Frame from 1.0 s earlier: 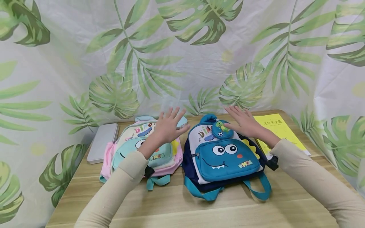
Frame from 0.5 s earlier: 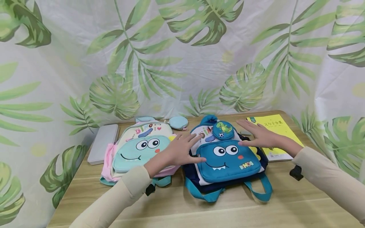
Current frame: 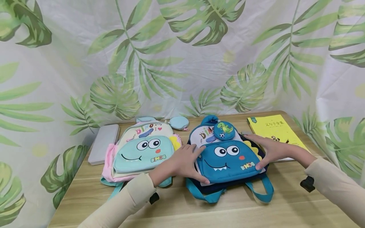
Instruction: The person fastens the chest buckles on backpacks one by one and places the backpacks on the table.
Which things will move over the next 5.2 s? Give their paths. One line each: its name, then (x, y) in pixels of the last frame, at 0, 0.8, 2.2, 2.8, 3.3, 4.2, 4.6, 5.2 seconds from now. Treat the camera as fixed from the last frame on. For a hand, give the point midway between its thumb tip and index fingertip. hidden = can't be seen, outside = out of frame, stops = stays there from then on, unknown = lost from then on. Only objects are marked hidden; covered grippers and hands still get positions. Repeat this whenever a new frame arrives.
navy and teal dinosaur backpack: (225, 156) (224, 149) (224, 141) (224, 138) (224, 136) (227, 133) (227, 132) (222, 131)
left hand: (200, 161) (195, 151) (195, 151) (197, 151) (198, 152) (204, 152) stops
right hand: (241, 150) (244, 148) (242, 132) (238, 119) (235, 117) (230, 112) (226, 110) (208, 110)

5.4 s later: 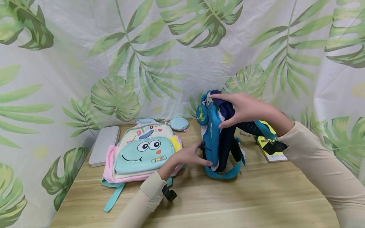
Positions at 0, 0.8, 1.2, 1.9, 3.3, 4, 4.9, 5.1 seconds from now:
navy and teal dinosaur backpack: (220, 131) (216, 132) (214, 132) (206, 131) (198, 131) (195, 131) (199, 132) (203, 133)
left hand: (201, 148) (204, 104) (203, 107) (191, 108) (175, 111) (172, 115) (174, 122) (177, 123)
right hand: (207, 111) (203, 108) (203, 110) (220, 115) (218, 139) (208, 150) (215, 153) (219, 152)

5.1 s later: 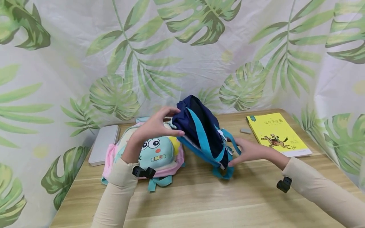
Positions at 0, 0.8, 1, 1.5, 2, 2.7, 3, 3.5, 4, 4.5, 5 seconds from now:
navy and teal dinosaur backpack: (201, 131) (209, 134) (209, 134) (212, 137) (214, 138) (217, 138) (219, 139) stops
left hand: (175, 122) (180, 129) (179, 130) (180, 135) (181, 138) (182, 144) (184, 146) (188, 149) (188, 150) (188, 147) (192, 144)
right hand: (219, 150) (225, 150) (226, 150) (229, 149) (230, 149) (232, 149) (233, 149) (235, 148) (235, 148) (235, 148) (234, 143)

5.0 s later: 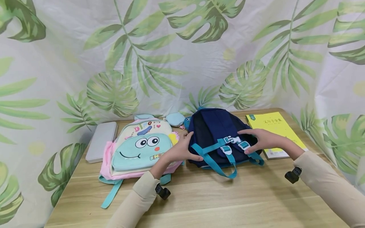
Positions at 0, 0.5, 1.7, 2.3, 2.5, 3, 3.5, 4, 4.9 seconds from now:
left hand: (191, 143) (197, 143) (220, 138) (220, 140) (219, 141) (218, 141) (217, 140) stops
right hand: (233, 142) (231, 132) (225, 138) (223, 139) (223, 139) (222, 139) stops

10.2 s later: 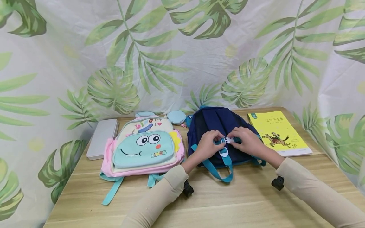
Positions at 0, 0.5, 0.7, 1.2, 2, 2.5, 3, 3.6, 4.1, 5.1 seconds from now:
left hand: (217, 141) (217, 141) (217, 141) (217, 141) (218, 141) (218, 141) (218, 141) (207, 135) (162, 131) (113, 153)
right hand: (221, 141) (222, 141) (222, 140) (223, 139) (223, 139) (222, 140) (221, 141) (211, 132) (183, 136) (169, 152)

